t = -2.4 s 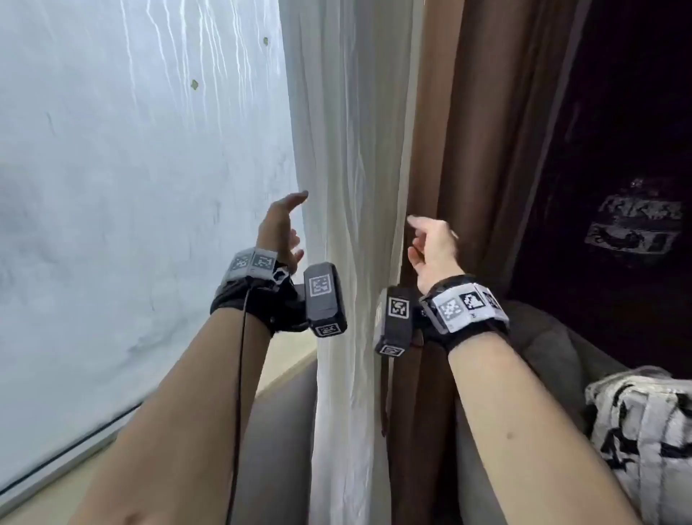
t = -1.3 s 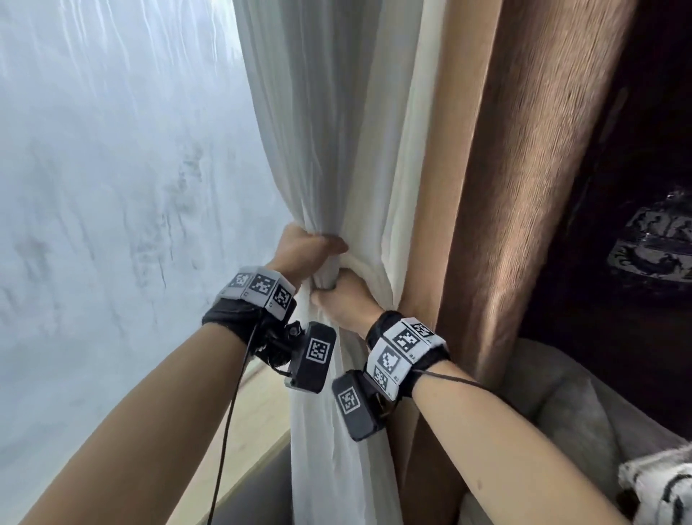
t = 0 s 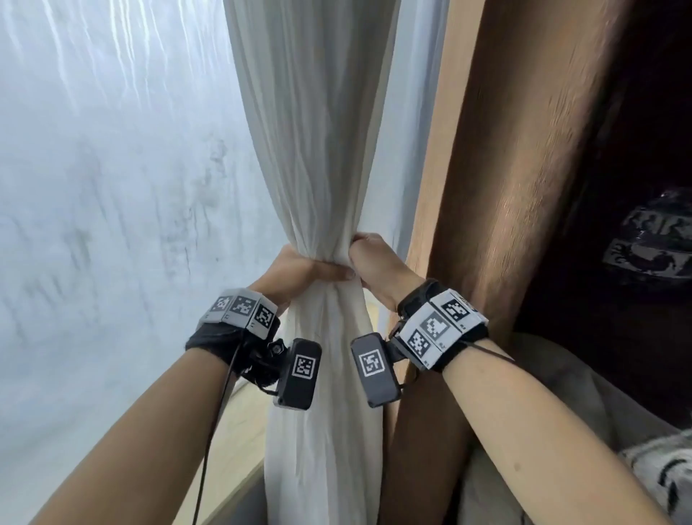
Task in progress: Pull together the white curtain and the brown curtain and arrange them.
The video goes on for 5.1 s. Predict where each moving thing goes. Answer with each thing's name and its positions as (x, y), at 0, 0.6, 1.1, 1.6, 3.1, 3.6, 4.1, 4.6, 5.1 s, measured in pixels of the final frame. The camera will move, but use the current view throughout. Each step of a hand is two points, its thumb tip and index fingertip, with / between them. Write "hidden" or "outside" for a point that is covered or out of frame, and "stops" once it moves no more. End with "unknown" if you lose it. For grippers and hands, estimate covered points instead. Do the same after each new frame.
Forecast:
white sheer curtain: (322, 233) (311, 250) (290, 247) (341, 252) (400, 260) (390, 257) (391, 256) (399, 256) (400, 237)
brown curtain: (487, 222) (474, 227) (524, 223) (517, 245) (500, 259) (488, 261) (494, 265) (496, 256) (469, 238)
left hand: (353, 279)/(345, 249) (336, 275)/(334, 278) (322, 275)/(308, 268) (366, 280)/(357, 271) (447, 302)/(435, 283) (429, 276)/(407, 269) (435, 275)/(413, 264) (442, 272)/(426, 270) (430, 291)/(434, 284)
right hand: (353, 257)/(322, 252) (410, 249)/(460, 243) (513, 242)/(516, 254) (469, 296)/(470, 270) (427, 338)/(419, 325) (429, 363)/(438, 351) (456, 340)/(456, 340) (448, 314)/(454, 288) (412, 292)/(421, 258)

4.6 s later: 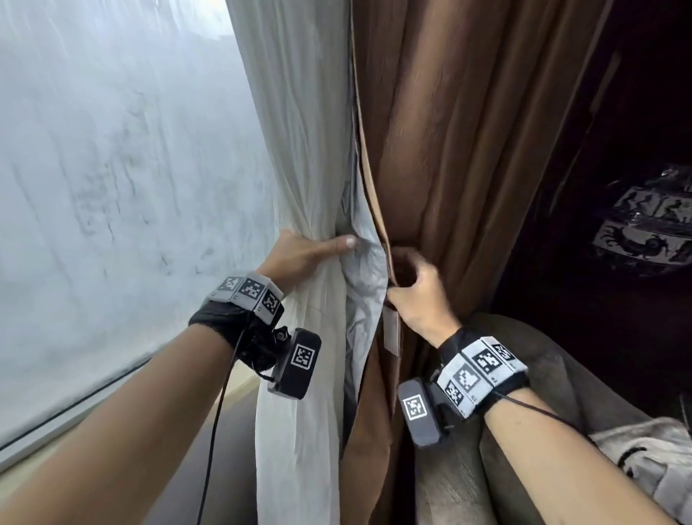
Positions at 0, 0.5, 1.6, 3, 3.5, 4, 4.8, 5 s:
white sheer curtain: (316, 219) (325, 199) (321, 205) (323, 201) (329, 206) (324, 202) (320, 180) (319, 180)
brown curtain: (446, 227) (411, 203) (403, 205) (418, 193) (400, 205) (397, 204) (398, 198) (401, 196)
left hand: (358, 236)/(346, 235) (355, 258)/(355, 250) (353, 236)/(353, 231) (349, 233)/(348, 215) (351, 234)/(353, 236) (349, 260)/(351, 233) (350, 202)/(343, 183) (349, 202)/(341, 184)
right hand: (375, 284)/(381, 256) (347, 261)/(361, 226) (355, 213)/(414, 200) (358, 212)/(455, 185) (310, 234)/(328, 222) (308, 214)/(328, 213) (361, 207)/(385, 218) (376, 214)/(409, 203)

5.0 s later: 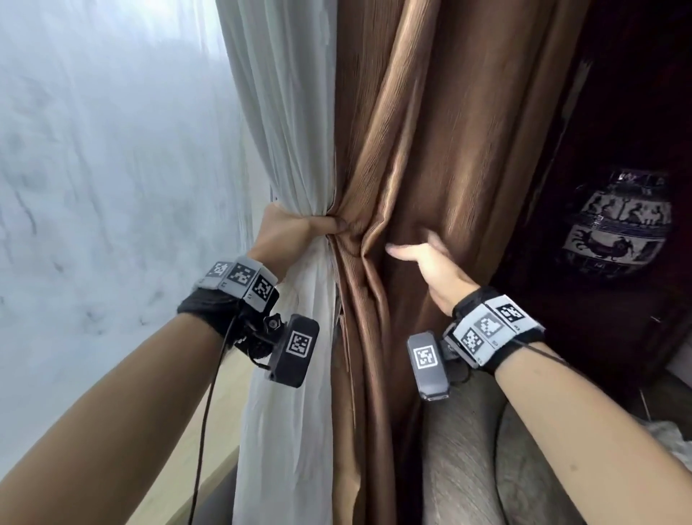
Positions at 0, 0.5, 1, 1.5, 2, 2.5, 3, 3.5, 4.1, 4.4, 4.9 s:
white sheer curtain: (306, 200) (301, 209) (304, 207) (321, 206) (309, 202) (339, 216) (340, 214) (337, 222) (331, 249) (339, 242) (339, 226)
brown curtain: (409, 217) (396, 229) (395, 218) (405, 216) (409, 219) (413, 206) (419, 217) (410, 243) (411, 251) (416, 251) (413, 235)
left hand: (347, 227)/(335, 204) (340, 245)/(338, 227) (334, 228)/(320, 224) (363, 235)/(352, 223) (351, 228)/(332, 212) (380, 246)/(366, 225) (380, 249)/(367, 224) (373, 261)/(372, 232) (350, 301)/(357, 266) (386, 279)/(377, 251) (371, 261)/(363, 237)
right hand: (382, 240)/(410, 222) (363, 255)/(357, 260) (374, 261)/(372, 248) (354, 262)/(339, 251) (408, 234)/(487, 230) (394, 203)/(355, 219) (378, 220)/(367, 242) (343, 298)/(353, 268) (373, 296)/(369, 272) (368, 303)/(359, 277) (351, 273)/(369, 274)

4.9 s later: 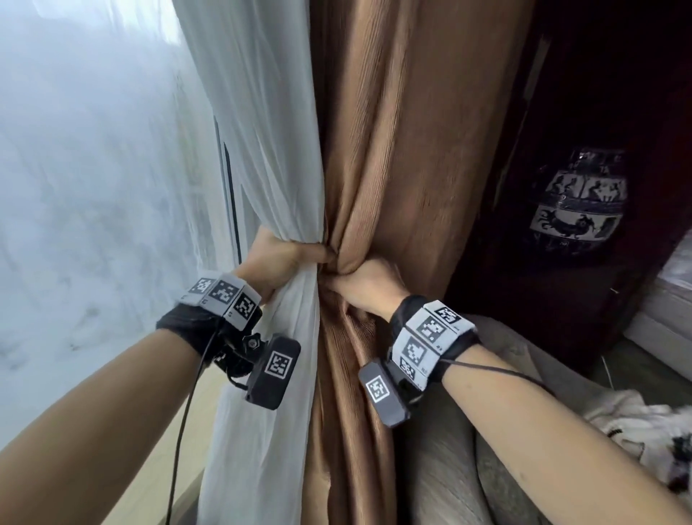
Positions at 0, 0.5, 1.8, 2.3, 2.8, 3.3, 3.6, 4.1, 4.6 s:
white sheer curtain: (295, 222) (278, 222) (289, 204) (305, 209) (298, 215) (292, 213) (284, 215) (273, 216) (259, 213)
brown curtain: (378, 227) (373, 224) (378, 191) (393, 185) (378, 204) (362, 197) (362, 190) (350, 197) (340, 195)
left hand: (334, 260)/(323, 233) (324, 271)/(320, 244) (334, 242)/(319, 220) (353, 243)/(331, 218) (351, 242)/(317, 217) (336, 248)/(315, 226) (330, 260)/(321, 231) (319, 262)/(311, 230) (321, 255)/(295, 229)
right hand: (313, 274)/(334, 273) (338, 278)/(363, 240) (345, 211)/(351, 230) (341, 214)/(348, 226) (372, 225)/(372, 207) (342, 229)/(331, 212) (341, 215)/(336, 217) (326, 223)/(330, 229) (327, 223)/(320, 215)

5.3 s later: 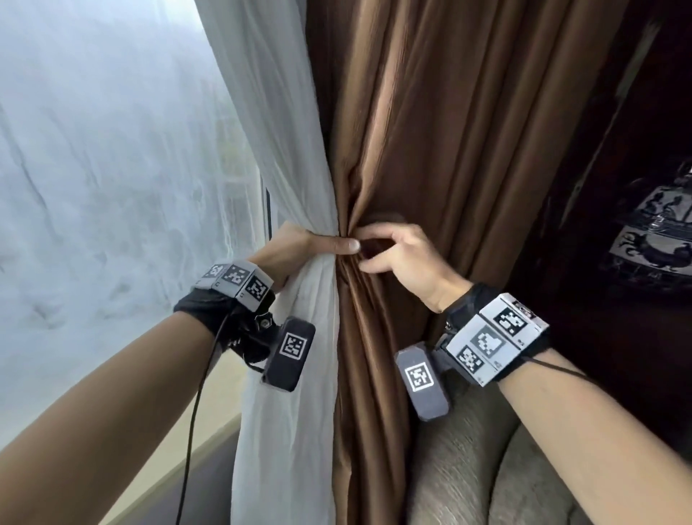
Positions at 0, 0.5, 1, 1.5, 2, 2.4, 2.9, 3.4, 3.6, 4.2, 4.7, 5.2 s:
white sheer curtain: (311, 214) (310, 207) (295, 208) (302, 210) (317, 211) (330, 204) (330, 196) (323, 196) (318, 196) (325, 196) (342, 208) (345, 203)
brown curtain: (400, 211) (401, 200) (392, 206) (394, 209) (396, 210) (410, 212) (414, 208) (404, 205) (397, 202) (408, 205) (413, 211) (419, 208)
left hand: (363, 254)/(355, 227) (344, 239)/(328, 213) (339, 260)/(343, 223) (343, 255)/(344, 227) (357, 252)/(364, 228) (364, 240)/(357, 218) (358, 228)/(346, 219) (357, 246)/(352, 226) (357, 246)/(353, 226) (360, 234)/(349, 211) (390, 245)/(385, 221) (385, 241)/(381, 234)
right hand: (358, 265)/(347, 236) (395, 243)/(382, 215) (418, 236)/(433, 220) (408, 226)/(407, 217) (327, 266)/(330, 238) (332, 290)/(366, 236) (316, 291)/(382, 228) (415, 216)/(457, 213) (405, 228)/(413, 212) (385, 251)/(392, 247) (337, 268)/(346, 244) (345, 255)/(360, 234)

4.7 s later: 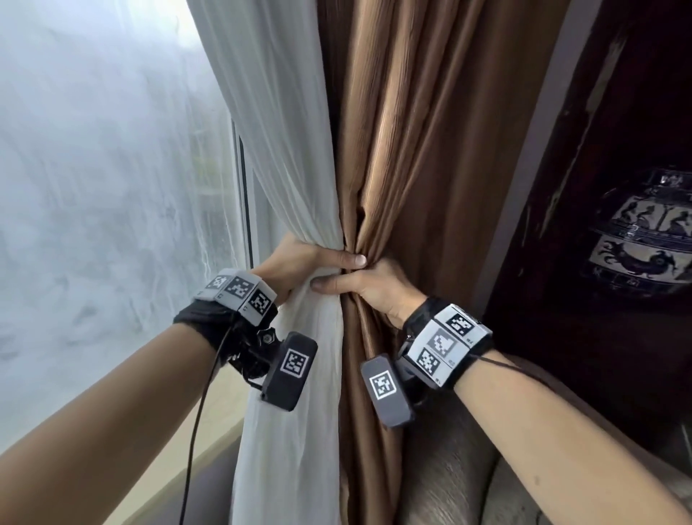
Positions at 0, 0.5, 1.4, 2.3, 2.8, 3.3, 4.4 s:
white sheer curtain: (316, 225) (320, 220) (287, 178) (285, 177) (277, 173) (281, 177) (284, 179)
brown curtain: (389, 227) (396, 223) (371, 208) (372, 200) (352, 203) (348, 206) (370, 203)
left hand: (365, 263)/(361, 237) (362, 258)/(358, 251) (371, 217)/(310, 201) (354, 218)/(305, 202) (344, 206)/(299, 195) (346, 207)/(299, 195) (357, 211)/(303, 195)
right hand: (313, 287)/(323, 261) (321, 274)/(338, 250) (306, 268)/(328, 243) (395, 226)/(426, 231) (359, 228)/(368, 218) (365, 219)/(368, 217) (343, 259)/(345, 250)

